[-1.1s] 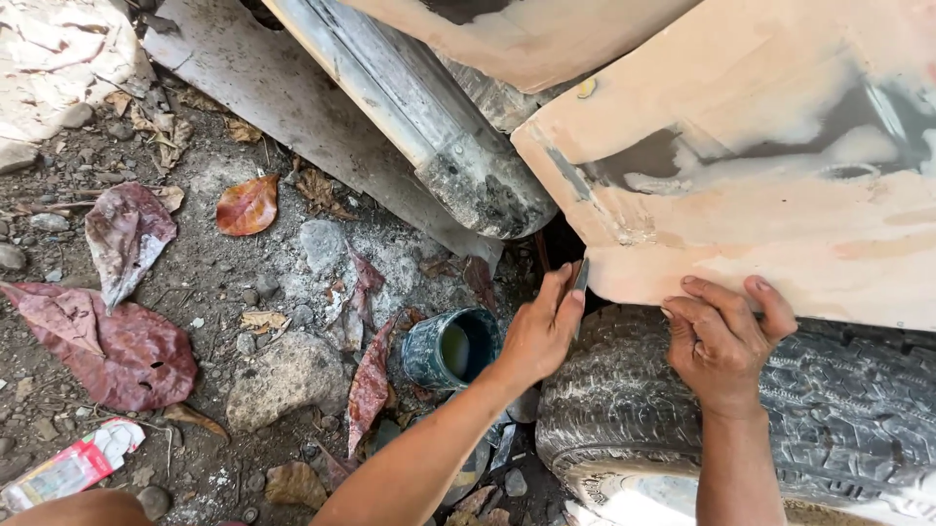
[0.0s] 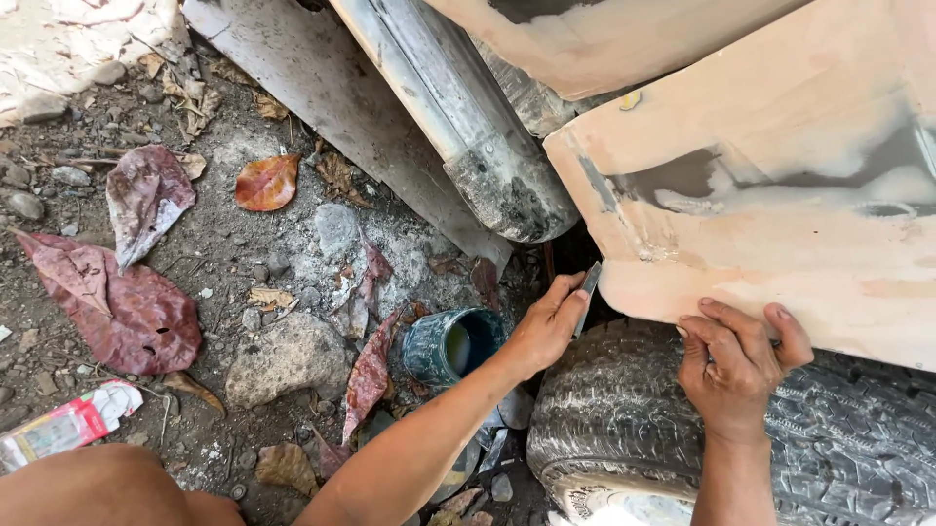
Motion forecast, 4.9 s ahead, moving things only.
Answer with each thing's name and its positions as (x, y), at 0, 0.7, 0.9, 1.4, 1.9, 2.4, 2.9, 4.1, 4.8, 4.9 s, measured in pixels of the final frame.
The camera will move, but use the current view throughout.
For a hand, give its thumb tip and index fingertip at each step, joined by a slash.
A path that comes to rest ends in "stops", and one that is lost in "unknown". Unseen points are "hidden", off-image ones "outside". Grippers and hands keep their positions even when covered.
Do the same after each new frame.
left hand: (580, 295)/(585, 281) (579, 293)/(588, 280) (585, 279)/(591, 267) (578, 295)/(586, 279) (586, 283)/(596, 274) (586, 294)/(589, 280) (584, 289)/(584, 279) (593, 298)/(582, 274) (601, 297)/(588, 274) (611, 305)/(594, 282)
right hand: (686, 313)/(687, 328) (689, 312)/(684, 327) (688, 312)/(686, 325) (665, 315)/(682, 317) stops

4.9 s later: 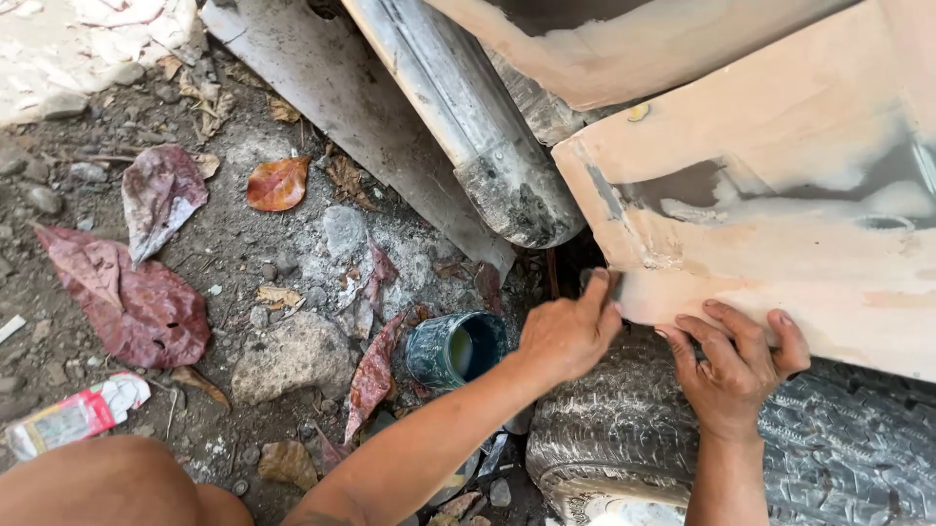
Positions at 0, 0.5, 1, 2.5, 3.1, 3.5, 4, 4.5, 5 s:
small dark gray sandpaper piece: (603, 283) (619, 304) (608, 288) (601, 295) (604, 295) (597, 299) (594, 287) (599, 289) (598, 311)
left hand: (614, 304)/(598, 282) (625, 332)/(609, 294) (607, 302)/(600, 284) (594, 310)/(588, 289) (596, 312)/(590, 289) (591, 318)/(585, 292) (589, 301)/(581, 283) (597, 305)/(590, 286) (596, 327)/(587, 308)

